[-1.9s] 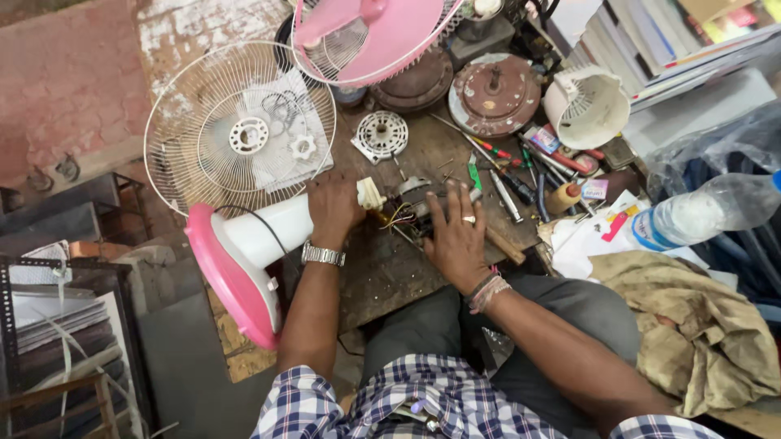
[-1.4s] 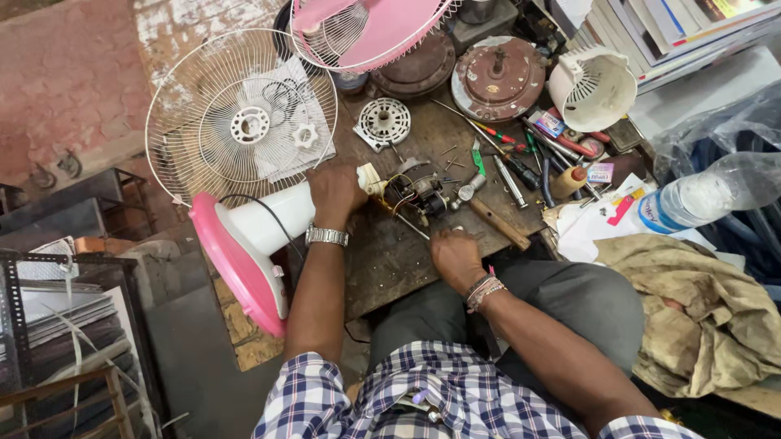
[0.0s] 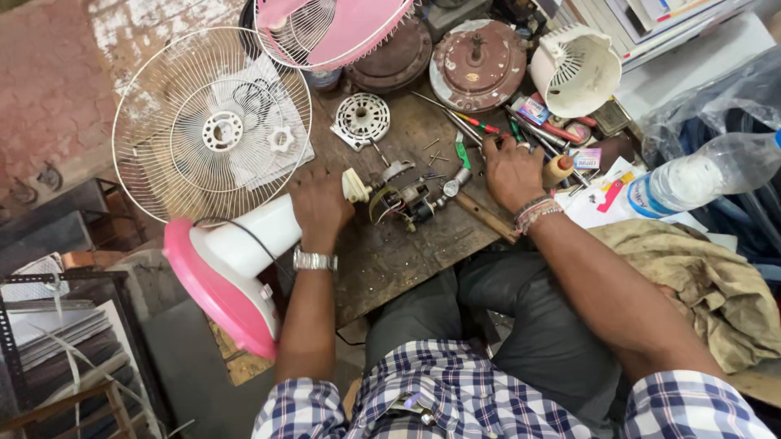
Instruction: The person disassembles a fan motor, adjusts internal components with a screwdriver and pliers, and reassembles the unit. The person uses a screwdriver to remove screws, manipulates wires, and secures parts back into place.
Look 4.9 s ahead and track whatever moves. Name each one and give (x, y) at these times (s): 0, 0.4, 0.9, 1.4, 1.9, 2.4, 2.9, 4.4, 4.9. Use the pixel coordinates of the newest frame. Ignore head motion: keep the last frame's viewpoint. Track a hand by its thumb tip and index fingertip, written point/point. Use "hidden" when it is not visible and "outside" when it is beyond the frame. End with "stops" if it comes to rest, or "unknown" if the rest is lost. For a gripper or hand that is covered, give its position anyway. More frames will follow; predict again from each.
white and pink fan stand: (242, 254) (240, 257) (232, 253) (224, 244) (240, 259) (244, 268) (254, 283) (261, 268) (261, 268)
fan motor: (403, 195) (403, 195) (403, 191) (396, 192) (393, 185) (390, 181) (390, 189) (414, 185) (410, 188)
amber-handled screwdriver: (476, 139) (473, 139) (487, 161) stops
left hand: (338, 199)/(336, 171) (346, 206)/(340, 170) (315, 226)/(296, 201) (316, 225)/(305, 182) (321, 217)/(309, 182) (319, 226)/(309, 198) (340, 230)/(338, 205) (408, 170)/(385, 143) (406, 172)/(381, 150)
right hand: (495, 160)/(493, 145) (486, 167)/(484, 159) (415, 217)/(423, 162) (404, 234)/(408, 163) (408, 226)/(411, 162) (407, 220)/(403, 166) (408, 216)/(405, 171) (578, 95)/(579, 95) (569, 143)/(571, 129)

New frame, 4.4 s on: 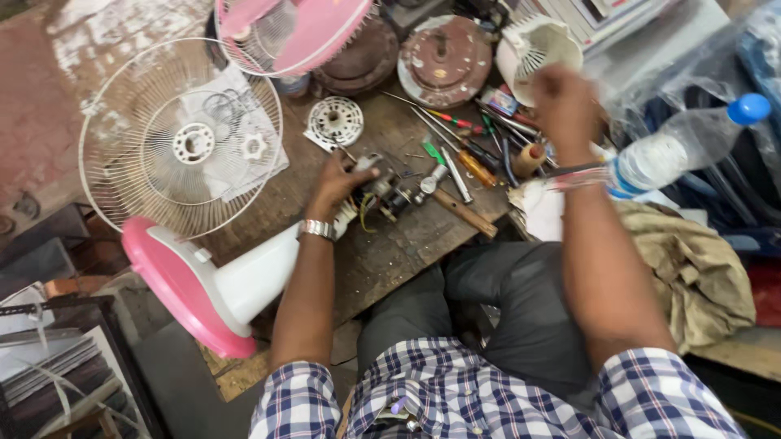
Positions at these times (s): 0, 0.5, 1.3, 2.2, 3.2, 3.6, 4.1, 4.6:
fan motor: (382, 189) (379, 191) (377, 192) (374, 192) (342, 199) stops
red-handled pliers: (522, 118) (522, 118) (522, 118) (528, 120) (376, 140) (312, 194) (390, 152) (387, 146)
left hand: (376, 174)/(352, 148) (375, 175)/(349, 156) (373, 173)/(348, 156) (370, 174)/(345, 158) (389, 168)/(403, 142) (364, 181)/(365, 172) (316, 152)/(319, 157) (336, 141)/(337, 144)
right hand: (534, 83)/(535, 82) (535, 129)/(536, 116) (536, 124)/(541, 113) (544, 112)/(558, 107) (463, 125)/(473, 118) (395, 227)/(392, 196) (425, 178)/(424, 135) (426, 151)/(425, 125)

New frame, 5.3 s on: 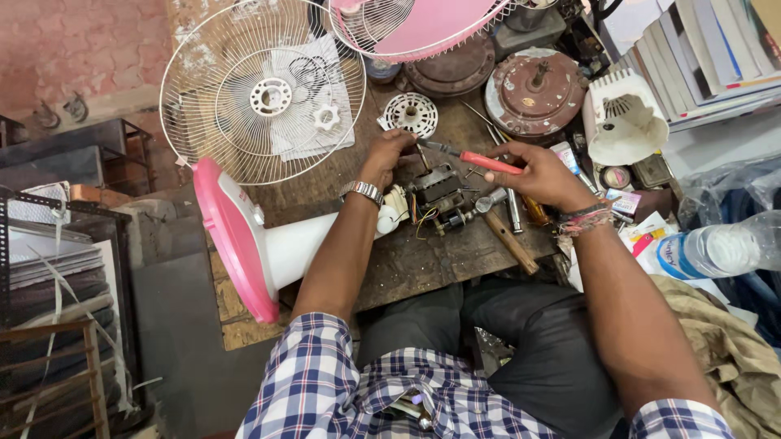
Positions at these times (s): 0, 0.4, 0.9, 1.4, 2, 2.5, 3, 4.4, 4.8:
red-handled pliers: (470, 157) (469, 155) (467, 157) (467, 165) (466, 162) (472, 151) (468, 165) (471, 160) (489, 142)
right hand: (490, 180)/(491, 160) (489, 174)/(492, 163) (490, 168)/(487, 162) (498, 171)/(497, 165) (495, 173)/(495, 171) (497, 166)/(491, 166) (496, 169)/(498, 168) (496, 171)/(489, 172) (518, 159)/(507, 165)

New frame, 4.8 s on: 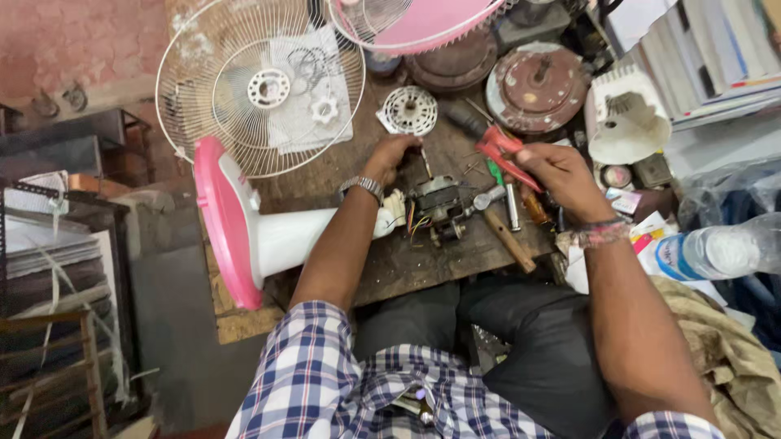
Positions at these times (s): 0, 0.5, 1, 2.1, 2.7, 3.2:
red-handled pliers: (492, 139) (553, 120) (515, 153) (476, 160) (499, 150) (522, 145)
left hand: (420, 140)/(420, 143) (426, 145)/(411, 156) (426, 148)/(415, 160) (458, 173)/(466, 139) (488, 169)/(491, 136) (415, 133)/(403, 129)
right hand: (521, 157)/(510, 163) (557, 154)/(544, 169) (510, 184)/(512, 183) (505, 176)/(493, 166) (572, 116)/(577, 101) (553, 101)/(551, 97)

